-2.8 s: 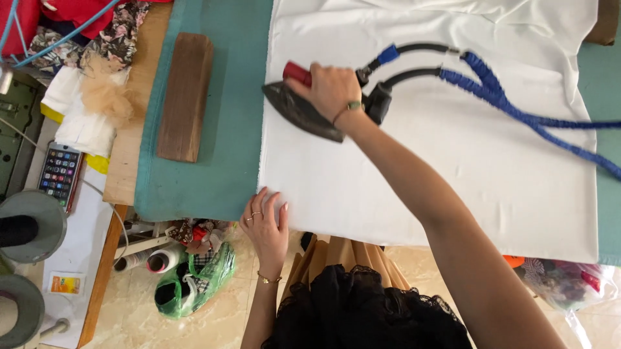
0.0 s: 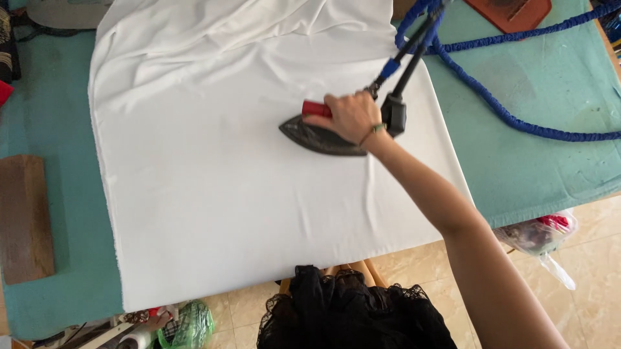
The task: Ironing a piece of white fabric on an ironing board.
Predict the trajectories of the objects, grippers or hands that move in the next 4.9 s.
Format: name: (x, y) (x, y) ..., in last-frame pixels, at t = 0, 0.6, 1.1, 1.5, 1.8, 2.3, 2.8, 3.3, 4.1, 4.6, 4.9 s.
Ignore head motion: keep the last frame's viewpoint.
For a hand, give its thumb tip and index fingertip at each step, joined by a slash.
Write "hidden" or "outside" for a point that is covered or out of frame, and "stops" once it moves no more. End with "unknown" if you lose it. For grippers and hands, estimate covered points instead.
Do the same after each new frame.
steam iron with red handle: (340, 128) (371, 156) (391, 106) (382, 92) (397, 163) (393, 128) (393, 138) (437, 172) (536, 137) (538, 124) (538, 124)
right hand: (306, 122)/(336, 115) (349, 152)/(372, 135) (370, 101)/(395, 88) (360, 79)/(388, 70) (379, 169)/(404, 152) (371, 122)/(399, 115) (372, 135)/(396, 127) (419, 164)/(439, 155) (545, 114)/(564, 106) (468, 208)/(469, 202) (479, 212)/(476, 212)

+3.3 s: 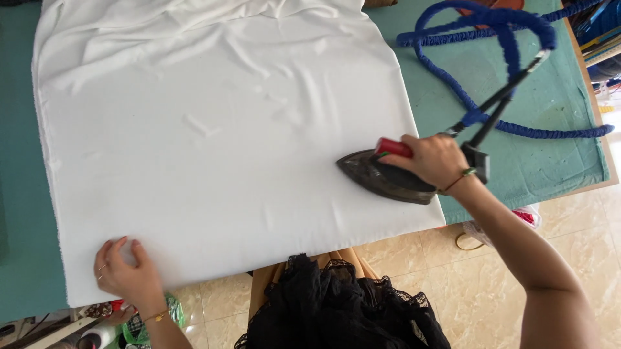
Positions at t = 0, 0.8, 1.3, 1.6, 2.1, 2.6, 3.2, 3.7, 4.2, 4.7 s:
steam iron with red handle: (408, 171) (504, 138) (508, 125) stops
white fabric: (228, 141) (233, 136) (233, 141) (233, 146) (242, 150) (255, 133) (233, 136) (255, 126) (267, 125) (272, 151)
left hand: (135, 247)/(130, 246) (83, 272)/(62, 280) (76, 266)/(70, 271) (54, 279)/(57, 285) (102, 311)/(105, 309) (101, 299)/(91, 300) (115, 225)/(97, 219) (87, 105)/(71, 95) (92, 68)/(90, 72) (108, 111)/(92, 109)
right hand: (385, 162)/(407, 153) (511, 115)/(529, 108) (436, 207)/(438, 201) (447, 211)/(445, 211) (436, 247)/(435, 249) (426, 234)/(425, 236) (413, 146)/(417, 143) (382, 64)/(397, 49) (405, 83)/(416, 85) (414, 125)/(430, 108)

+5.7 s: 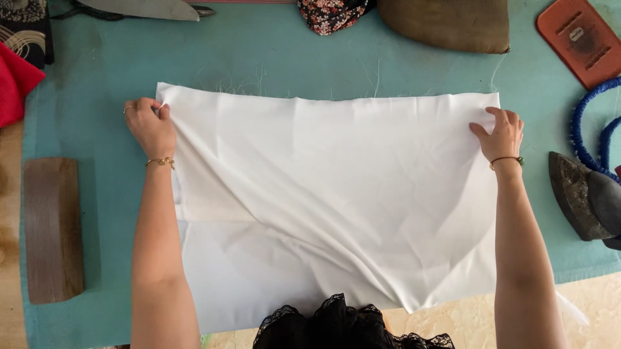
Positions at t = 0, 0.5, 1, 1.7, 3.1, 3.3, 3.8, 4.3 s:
white fabric: (335, 199) (330, 205) (337, 209) (323, 233) outside outside outside (342, 343)
left hand: (164, 107)/(158, 108) (168, 111)/(155, 107) (168, 101)/(159, 98) (73, 168)/(61, 161) outside outside outside outside
right hand: (471, 127)/(486, 111) (474, 121)/(498, 102) (496, 125)/(507, 116) (532, 162)/(544, 148) (570, 318)/(599, 329) (569, 303)/(590, 297) (582, 314)/(590, 320) (583, 304)/(595, 311)

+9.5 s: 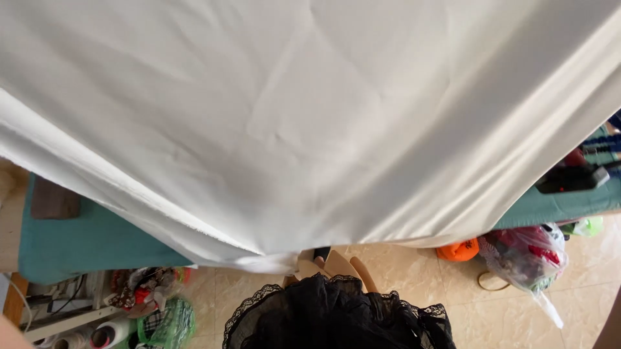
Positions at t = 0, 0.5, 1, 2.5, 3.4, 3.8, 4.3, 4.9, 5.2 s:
steam iron with red handle: (572, 173) (572, 173) (572, 173) (572, 173) (572, 173) (572, 173) (544, 151) (433, 130) (423, 91)
white fabric: hidden hidden (313, 137) (304, 107) (307, 112) (295, 110) stops

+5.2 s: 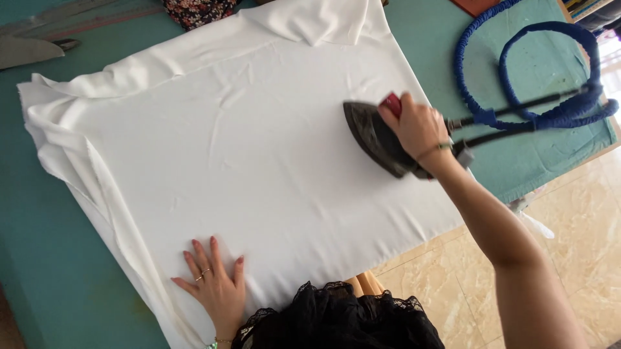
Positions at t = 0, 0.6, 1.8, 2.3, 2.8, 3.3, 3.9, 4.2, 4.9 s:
steam iron with red handle: (400, 140) (373, 163) (229, 224) (190, 183) (251, 267) (223, 160) (265, 72) (287, 115) (331, 162)
left hand: (243, 258)/(214, 240) (237, 257)/(205, 239) (208, 268)/(177, 256) (202, 282)/(185, 268) (216, 287)/(211, 277) (260, 266)/(250, 255) (266, 254)/(255, 246) (267, 252)/(257, 244) (303, 244)/(294, 236)
right hand: (380, 108)/(403, 109) (347, 150)/(368, 139) (198, 233)/(224, 199) (139, 176)/(177, 156) (225, 278)/(254, 244) (179, 150)/(214, 134) (221, 53)/(252, 37) (252, 107)/(280, 89) (296, 163)/(321, 144)

